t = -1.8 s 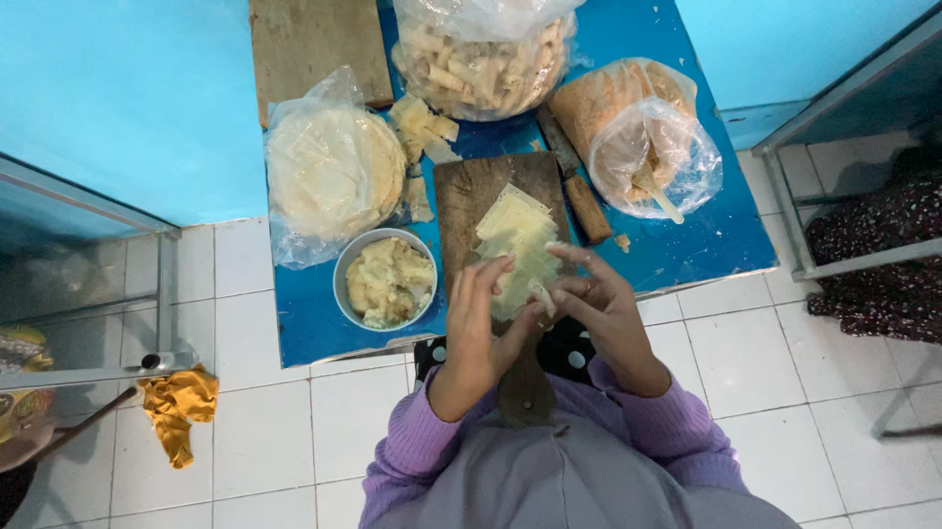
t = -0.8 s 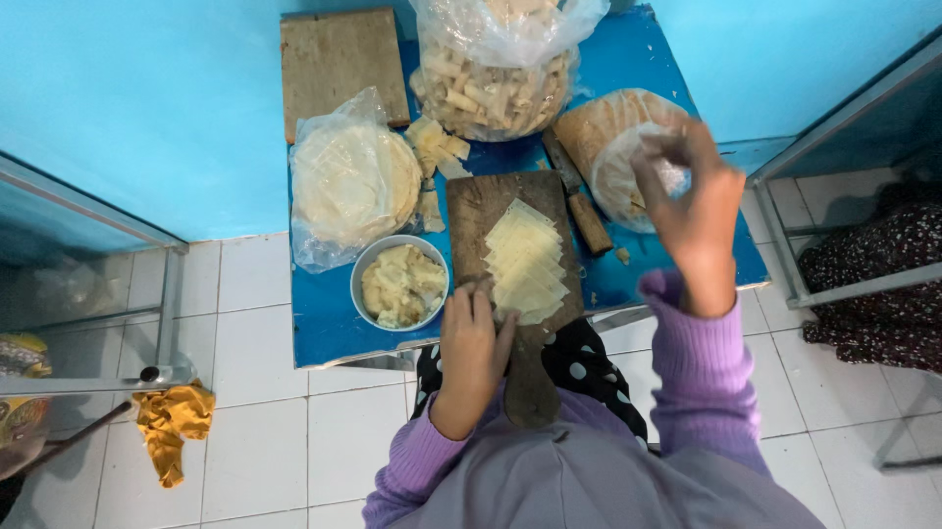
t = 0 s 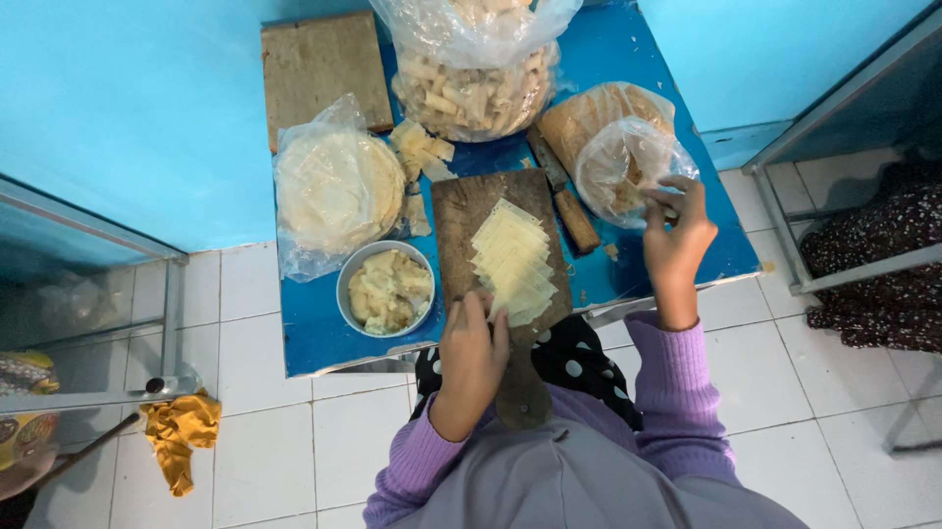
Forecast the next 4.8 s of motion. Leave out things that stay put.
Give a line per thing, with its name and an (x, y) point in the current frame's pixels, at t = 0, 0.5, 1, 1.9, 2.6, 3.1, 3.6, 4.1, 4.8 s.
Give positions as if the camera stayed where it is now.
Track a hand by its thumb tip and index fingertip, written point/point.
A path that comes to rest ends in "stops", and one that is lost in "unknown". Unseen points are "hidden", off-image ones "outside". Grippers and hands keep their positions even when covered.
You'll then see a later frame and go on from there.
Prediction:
small pale plastic spoon: (653, 203) (676, 216) (545, 295) (667, 222) (641, 212) stops
left hand: (502, 312)/(489, 300) (500, 314)/(486, 293) (493, 312)/(483, 294) (501, 316)/(502, 308) (511, 318)/(511, 307) stops
right hand: (653, 200)/(668, 183) (701, 213)/(726, 204) (570, 293)/(584, 278) (693, 222)/(723, 218) (548, 305)/(557, 271) (529, 312)/(545, 281) (536, 324)/(533, 299) (528, 319)/(530, 293) (528, 308)/(521, 273)

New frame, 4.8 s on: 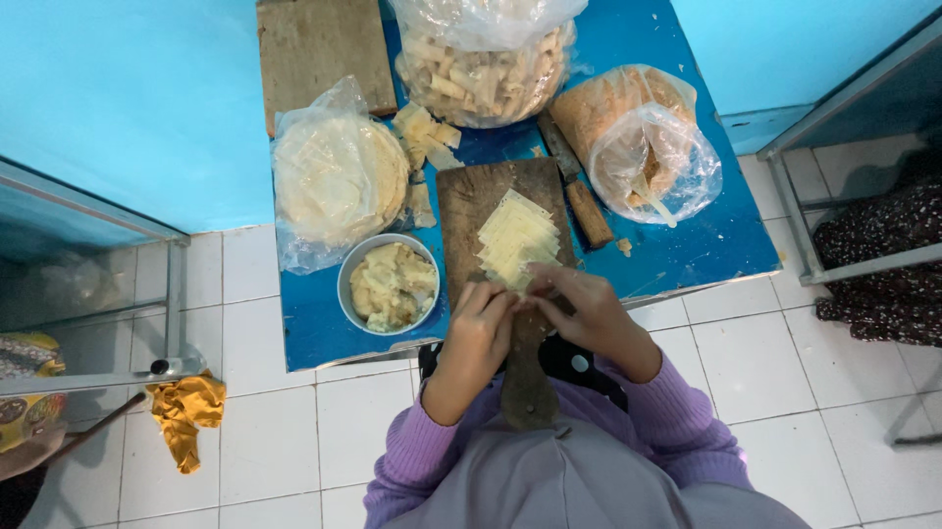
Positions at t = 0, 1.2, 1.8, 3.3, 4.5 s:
small pale plastic spoon: (658, 206) (658, 206) (658, 206) (660, 193) (576, 267)
small pastry wrapper for a roll: (523, 295) (511, 262) (539, 282) hidden hidden
left hand: (507, 312)/(515, 295) (508, 279)/(499, 248) (534, 293)/(510, 247) (503, 292)/(494, 279) (495, 302)/(483, 282)
right hand: (535, 302)/(528, 267) (528, 273)/(521, 253) (552, 287)/(548, 232) (675, 192)/(685, 173) (622, 261)/(630, 244)

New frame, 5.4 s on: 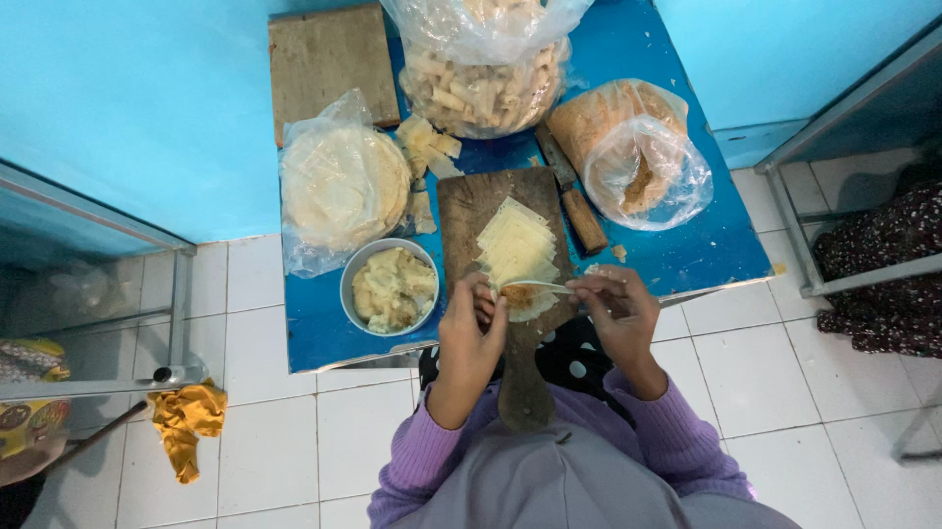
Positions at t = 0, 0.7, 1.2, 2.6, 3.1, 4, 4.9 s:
small pale plastic spoon: (543, 287) (543, 286) (573, 269) (644, 212) stops
small pastry wrapper for a roll: (524, 298) (526, 298) (524, 298) (521, 291) (513, 301) (510, 287) (506, 267)
left hand: (503, 299)/(485, 277) (512, 299)/(491, 272) (495, 297)/(495, 285) (508, 313)/(510, 289) (514, 323)/(513, 301) (506, 309)/(507, 295) (500, 285)/(503, 278)
right hand: (581, 288)/(596, 271) (583, 291)/(600, 275) (621, 272)/(639, 256) (529, 307)/(538, 273) (535, 319)/(524, 295) (528, 302)/(522, 280) (519, 291)/(512, 262)

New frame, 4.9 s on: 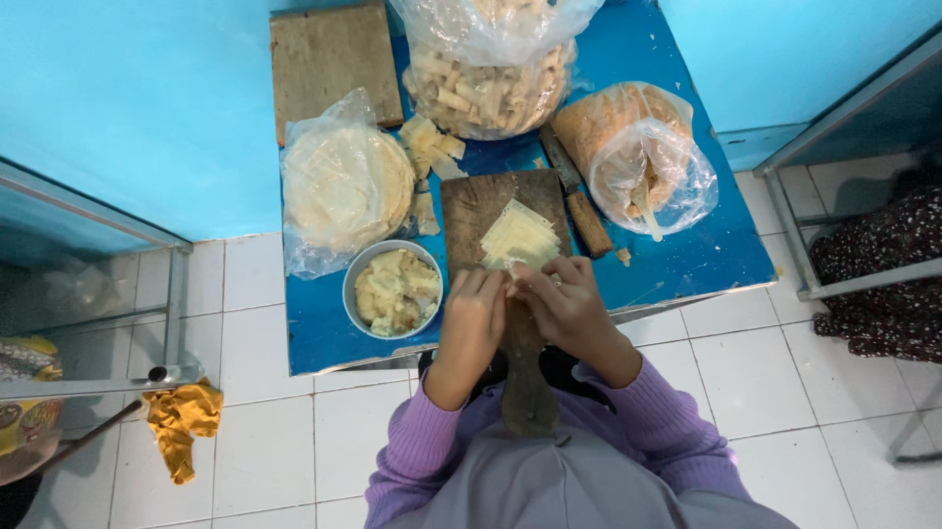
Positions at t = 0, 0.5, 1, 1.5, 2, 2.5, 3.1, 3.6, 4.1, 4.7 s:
small pastry wrapper for a roll: (511, 270) (511, 266) (536, 246) (535, 287) hidden hidden hidden hidden hidden hidden
clear plastic bag of round wrappers: (344, 185) (344, 185) (344, 185) (344, 185) (344, 185) (341, 170) (276, 174) stops
left hand: (503, 288)/(506, 281) (502, 274)/(502, 260) (512, 277)/(496, 246) (525, 291)/(508, 254) (508, 297)/(503, 294) (386, 227)/(350, 192) (245, 195)/(247, 194) (245, 203)/(248, 205) stops
right hand: (522, 294)/(515, 265) (528, 285)/(520, 260) (546, 256)/(551, 237) (548, 292)/(536, 238) (583, 9)/outside (440, 180)/(424, 149) (354, 227)/(312, 175) (377, 144)/(355, 103) (413, 222)/(369, 179) (368, 220)/(304, 177)

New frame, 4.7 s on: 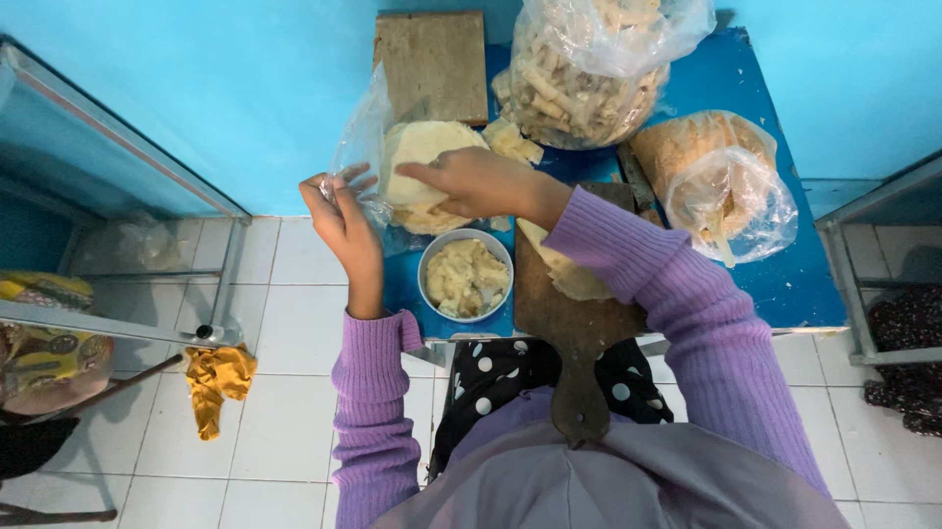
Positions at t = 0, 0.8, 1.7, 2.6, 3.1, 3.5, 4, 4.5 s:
clear plastic bag of round wrappers: (365, 157) (371, 158) (413, 175) (447, 157) (452, 158) stops
bunch of round pastry sheets: (434, 166) (433, 168) (472, 107) outside outside outside outside outside
left hand: (338, 178)/(338, 179) (342, 174)/(341, 175) (452, 197)/(458, 190) (429, 197)/(444, 180) stops
right hand: (440, 210)/(392, 161) (426, 189)/(382, 149) (503, 97)/(521, 30) outside outside outside outside outside

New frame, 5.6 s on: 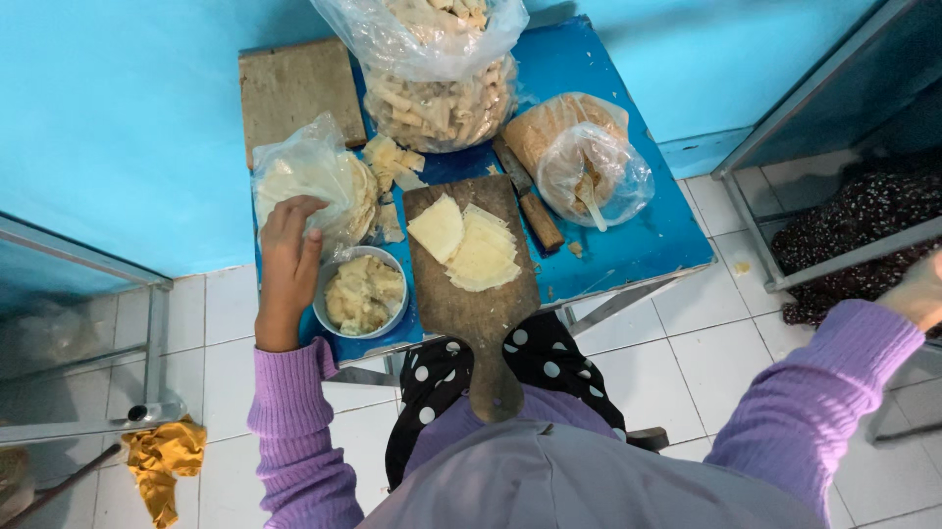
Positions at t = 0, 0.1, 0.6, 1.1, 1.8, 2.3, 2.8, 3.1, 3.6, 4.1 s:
small pale plastic spoon: (593, 210) (593, 210) (593, 208) (603, 190) (634, 200) (521, 261) (517, 259) stops
wedge-shaped stack of cut wrappers: (437, 228) (437, 228) (443, 226) (444, 230) (427, 211) stops
left hand: (317, 223)/(324, 205) (314, 220)/(311, 199) (435, 247)/(423, 223) (446, 240)/(431, 209) (410, 239)/(405, 220) (469, 288)/(453, 278) (466, 279)/(457, 263) (464, 279)/(458, 265) (482, 273)/(464, 276) (467, 277)/(459, 268)
right hand: outside outside (582, 217)/(602, 184) (611, 186)/(617, 162) (667, 201)/(685, 179) (551, 259)/(562, 234) (548, 257)/(558, 235) (543, 262)/(552, 245) (542, 266)/(547, 258) (546, 267)/(557, 249)

